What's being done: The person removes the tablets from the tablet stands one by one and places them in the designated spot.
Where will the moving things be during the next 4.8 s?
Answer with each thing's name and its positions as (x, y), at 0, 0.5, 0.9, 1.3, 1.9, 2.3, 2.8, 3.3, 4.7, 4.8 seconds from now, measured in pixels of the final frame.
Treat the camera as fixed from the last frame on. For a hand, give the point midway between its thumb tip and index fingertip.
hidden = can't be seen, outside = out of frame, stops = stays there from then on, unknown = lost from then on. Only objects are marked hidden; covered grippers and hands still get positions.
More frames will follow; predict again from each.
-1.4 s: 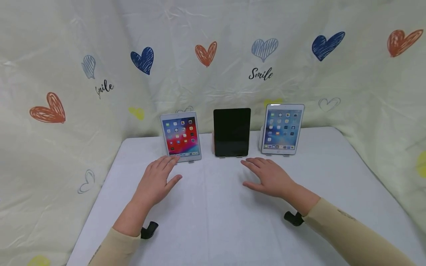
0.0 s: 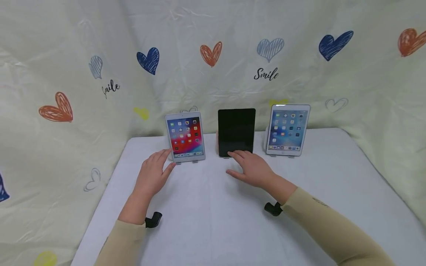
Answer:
right hand: (233, 163) (227, 158) (223, 155) (220, 150) (214, 146) (211, 145) (205, 141) (204, 137) (208, 132) (207, 131)

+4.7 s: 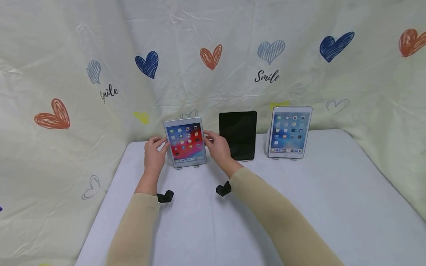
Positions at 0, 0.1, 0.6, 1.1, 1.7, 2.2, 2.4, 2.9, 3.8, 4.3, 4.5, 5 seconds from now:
white tablet with red wallpaper: (186, 142) (186, 142) (186, 144) (186, 145) (190, 149) (191, 153) (191, 155) (189, 161) (183, 179) (182, 186) (183, 189) (184, 194)
left hand: (173, 140) (173, 140) (172, 141) (173, 143) (175, 145) (177, 148) (176, 149) (175, 154) (169, 170) (169, 179) (170, 182) (172, 188)
right hand: (209, 135) (208, 135) (209, 136) (211, 137) (214, 140) (215, 143) (215, 145) (214, 151) (207, 167) (205, 175) (205, 178) (206, 185)

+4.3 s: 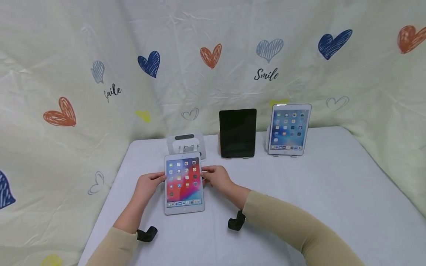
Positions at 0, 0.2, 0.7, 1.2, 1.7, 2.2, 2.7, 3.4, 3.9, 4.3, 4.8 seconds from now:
white tablet with red wallpaper: (184, 183) (184, 185) (185, 190) (185, 193) stops
left hand: (170, 176) (171, 179) (173, 185) (173, 188) (174, 188) (173, 189) (173, 190) (172, 189) (172, 186) (176, 181) (186, 176)
right hand: (206, 172) (206, 174) (207, 182) (207, 186) (207, 187) (207, 186) (207, 185) (208, 186) (211, 184) (213, 183) (221, 180)

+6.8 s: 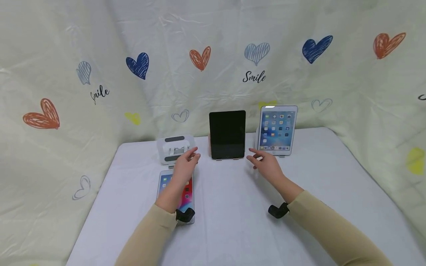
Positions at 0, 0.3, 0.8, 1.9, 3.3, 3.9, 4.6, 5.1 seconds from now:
left hand: (204, 151) (206, 148) (210, 142) (215, 130) (215, 131) stops
right hand: (254, 154) (253, 152) (250, 145) (247, 130) (251, 129) (252, 129) (252, 130) (255, 132)

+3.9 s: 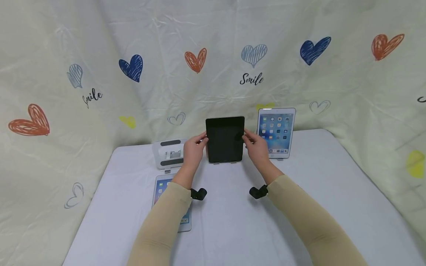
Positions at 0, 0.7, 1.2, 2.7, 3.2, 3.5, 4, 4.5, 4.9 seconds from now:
black tablet: (225, 140) (225, 140) (227, 143) (229, 167) (229, 174) (229, 179) (230, 184) (231, 188) (232, 192)
left hand: (212, 134) (213, 135) (215, 137) (216, 158) (214, 165) (215, 170) (215, 174) (216, 180) (218, 186)
right hand: (249, 132) (250, 133) (252, 134) (253, 154) (252, 161) (252, 166) (253, 170) (253, 175) (253, 179)

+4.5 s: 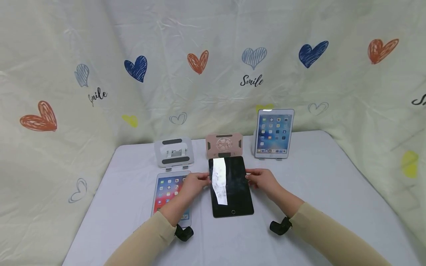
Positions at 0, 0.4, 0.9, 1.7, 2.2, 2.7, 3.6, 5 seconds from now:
left hand: (216, 179) (218, 184) (219, 187) (218, 188) (218, 188) (218, 188) (218, 183) (234, 164)
right hand: (252, 174) (252, 178) (251, 179) (252, 181) (252, 181) (252, 181) (254, 177) (273, 166)

